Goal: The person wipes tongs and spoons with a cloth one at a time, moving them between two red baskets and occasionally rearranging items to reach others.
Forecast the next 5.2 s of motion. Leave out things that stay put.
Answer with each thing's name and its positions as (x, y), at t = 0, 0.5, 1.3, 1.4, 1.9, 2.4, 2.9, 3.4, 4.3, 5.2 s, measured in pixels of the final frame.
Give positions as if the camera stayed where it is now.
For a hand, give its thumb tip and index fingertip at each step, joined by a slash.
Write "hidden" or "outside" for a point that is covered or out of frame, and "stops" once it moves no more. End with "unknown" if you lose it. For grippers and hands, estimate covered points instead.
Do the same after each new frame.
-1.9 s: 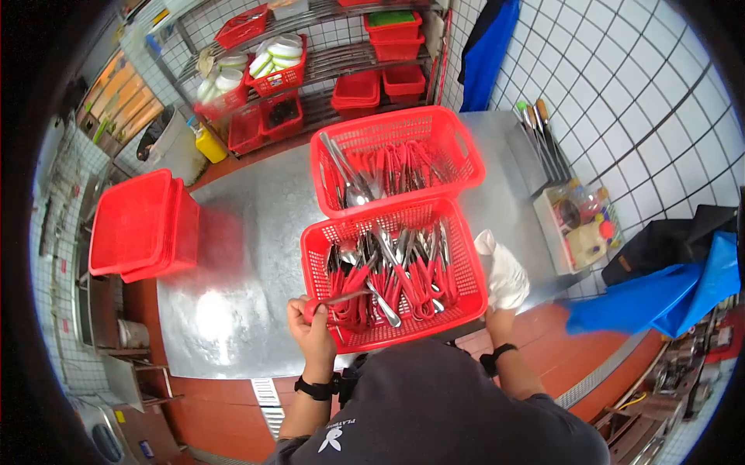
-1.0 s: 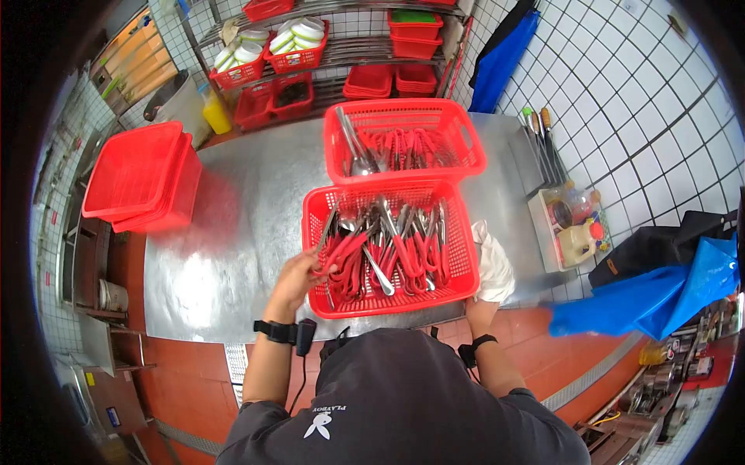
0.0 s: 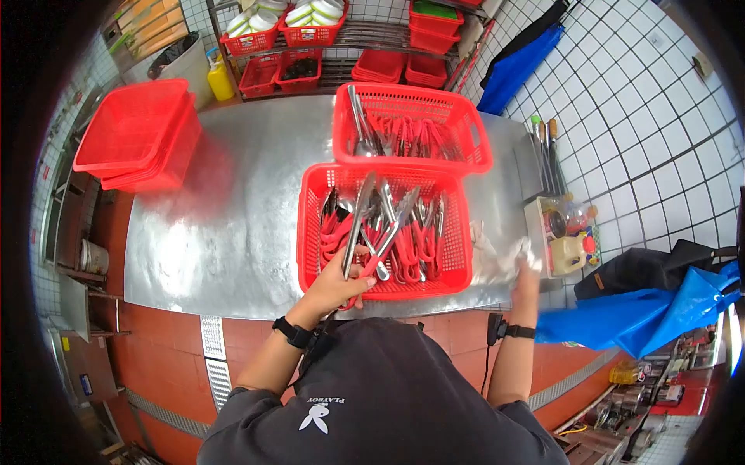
white cloth: (503, 258) (420, 278) (424, 284) (420, 271) (436, 264) (449, 260) (438, 264) (458, 258) (436, 260) (452, 254)
red-handled steel tongs: (372, 241) (384, 243) (385, 256) (403, 254) (424, 263) (423, 265) (420, 261) (425, 268) (418, 259) (421, 260)
left hand: (375, 282)/(369, 254) (387, 291)/(378, 259) (393, 311)/(387, 277) (398, 312)/(395, 276) (404, 305)/(394, 268) (387, 312)/(392, 277) (394, 305)/(389, 272) (386, 313)/(391, 281) (388, 306)/(384, 274) (389, 308)/(391, 279)
right hand: (515, 260)/(519, 253) (432, 301)/(428, 278) (415, 290)/(415, 265) (405, 285)/(407, 262) (437, 266)/(432, 250) (467, 249)/(458, 238) (431, 262)/(427, 250) (485, 248)/(475, 242) (427, 268)/(426, 252) (454, 251)/(456, 233)

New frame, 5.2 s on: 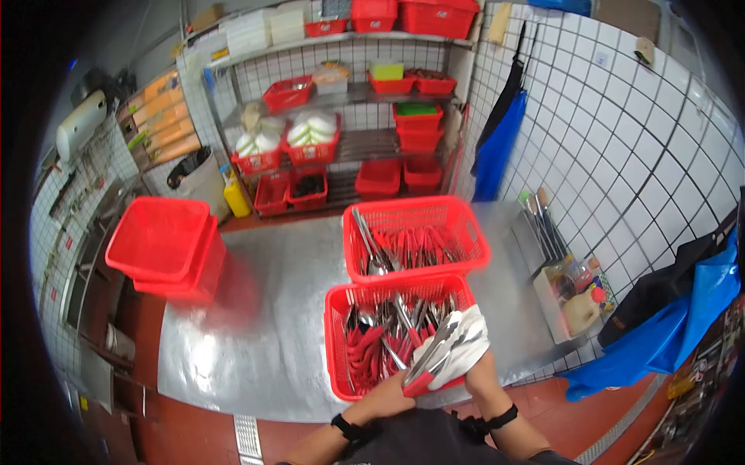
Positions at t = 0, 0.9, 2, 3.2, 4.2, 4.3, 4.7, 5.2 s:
white cloth: (461, 346) (472, 339) (517, 332) (515, 341) stops
red-handled steel tongs: (435, 357) (453, 381) (425, 377) (356, 333) (407, 347) (408, 342) (421, 337) (448, 327)
left hand: (413, 400)/(412, 376) (404, 418)/(416, 390) (391, 416)/(395, 393) (364, 350)/(348, 336) (413, 369)/(405, 363) (411, 363)/(403, 361) (439, 347)/(435, 340) (457, 362)/(454, 340)
right hand: (460, 344)/(461, 328) (479, 339)/(479, 328) (564, 319)/(560, 315) (471, 380)/(488, 363) stops

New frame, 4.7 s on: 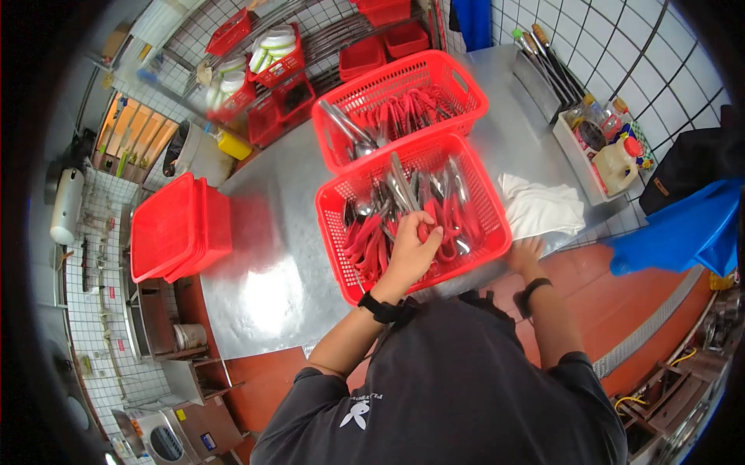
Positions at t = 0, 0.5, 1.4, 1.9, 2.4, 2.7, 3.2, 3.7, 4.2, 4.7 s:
red-handled steel tongs: (425, 217) (456, 198) (453, 186) (454, 187) (461, 186) stops
long steel spoon: hidden hidden hidden hidden (436, 200) (436, 200) (433, 201) (439, 209) (447, 199) (451, 193)
left hand: (435, 229)/(428, 222) (465, 242)/(458, 215) (483, 225)/(470, 219) (466, 232)/(457, 221) (379, 282)/(378, 277) (344, 288)/(344, 284) (367, 288)/(365, 285) (373, 290)/(370, 287) (373, 294)/(369, 291) (375, 289)/(371, 285)
right hand: (498, 256)/(518, 232) (498, 253)/(516, 236) (497, 253)/(519, 232) (499, 252)/(518, 237) (512, 250)/(525, 232) (536, 216)/(542, 205) (443, 213)/(465, 202) (456, 227)/(476, 220) (466, 216)/(483, 218) (474, 221)/(485, 212)

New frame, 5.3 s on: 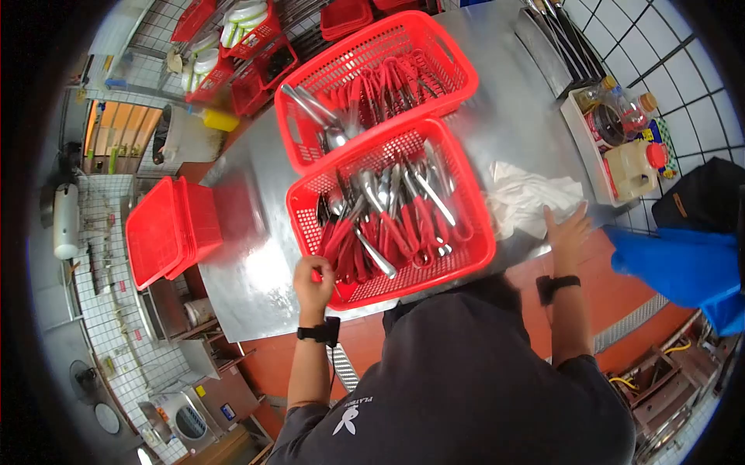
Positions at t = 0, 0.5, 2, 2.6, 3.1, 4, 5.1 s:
white cloth: (531, 200) (531, 200) (531, 200) (531, 200) (529, 201) (530, 207) (428, 255)
red-handled steel tongs: hidden (373, 76) (286, 81) (335, 262) (372, 289) (371, 280) (432, 295)
left hand: (327, 265)/(326, 264) (384, 98)/(381, 88) (290, 99)/(279, 106) (368, 293)/(356, 273) (385, 298)/(375, 287) (393, 312)/(387, 295) (408, 333)/(411, 315)
right hand: (545, 210)/(586, 203) (541, 200)/(572, 182) (544, 199)/(573, 184) (546, 206)/(575, 185) (530, 218)/(549, 197) (532, 225)/(550, 210) (439, 237)/(433, 231)

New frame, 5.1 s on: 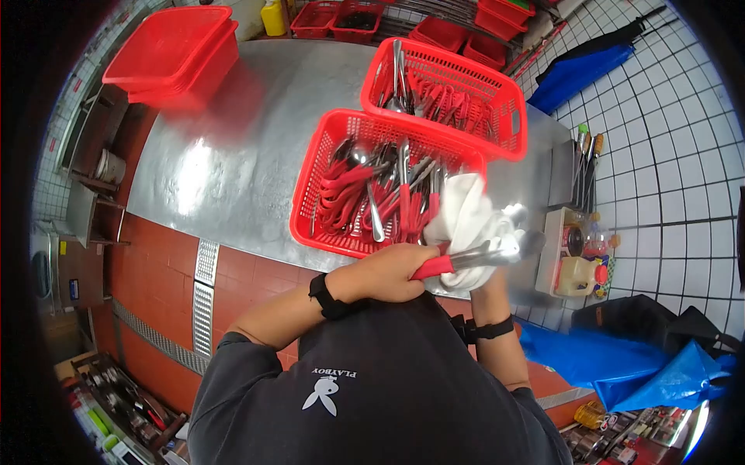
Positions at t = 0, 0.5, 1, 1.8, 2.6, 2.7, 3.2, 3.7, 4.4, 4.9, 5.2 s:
white cloth: (470, 230) (526, 240) (555, 254) (491, 273) stops
red-handled steel tongs: (468, 258) (393, 207) (421, 272) (369, 218) (424, 192) (416, 190) (396, 191) (392, 194) (363, 198) (362, 202) (377, 216)
left hand: (421, 284)/(432, 269) (362, 258)/(378, 239) (377, 291)/(387, 279) (342, 243)/(342, 224) (407, 226)/(410, 204) (397, 228)/(403, 200) (385, 229)/(382, 199) (365, 228)/(361, 212) (321, 207)/(311, 188) (332, 193)/(328, 176) (358, 208)/(355, 191)
right hand: (475, 225)/(471, 219) (538, 246)/(535, 225) (566, 254)/(571, 251) (488, 279)/(501, 278) stops

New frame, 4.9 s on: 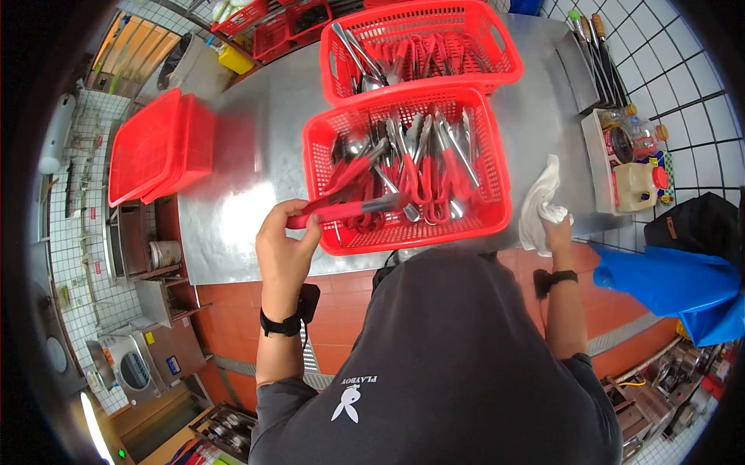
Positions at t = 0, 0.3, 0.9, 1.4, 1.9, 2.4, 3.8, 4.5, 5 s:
red-handled steel tongs: (347, 210) (371, 216) (366, 202) (385, 161) (448, 166) (438, 167) (451, 168) (444, 127) (447, 131)
left hand: (314, 217)/(303, 204) (348, 217)/(338, 203) (347, 215)/(332, 204) (391, 158)/(382, 147) (418, 178)/(410, 148) (420, 177)/(409, 161) (436, 171)/(420, 168) (449, 126)/(431, 122) (445, 129)/(428, 123)

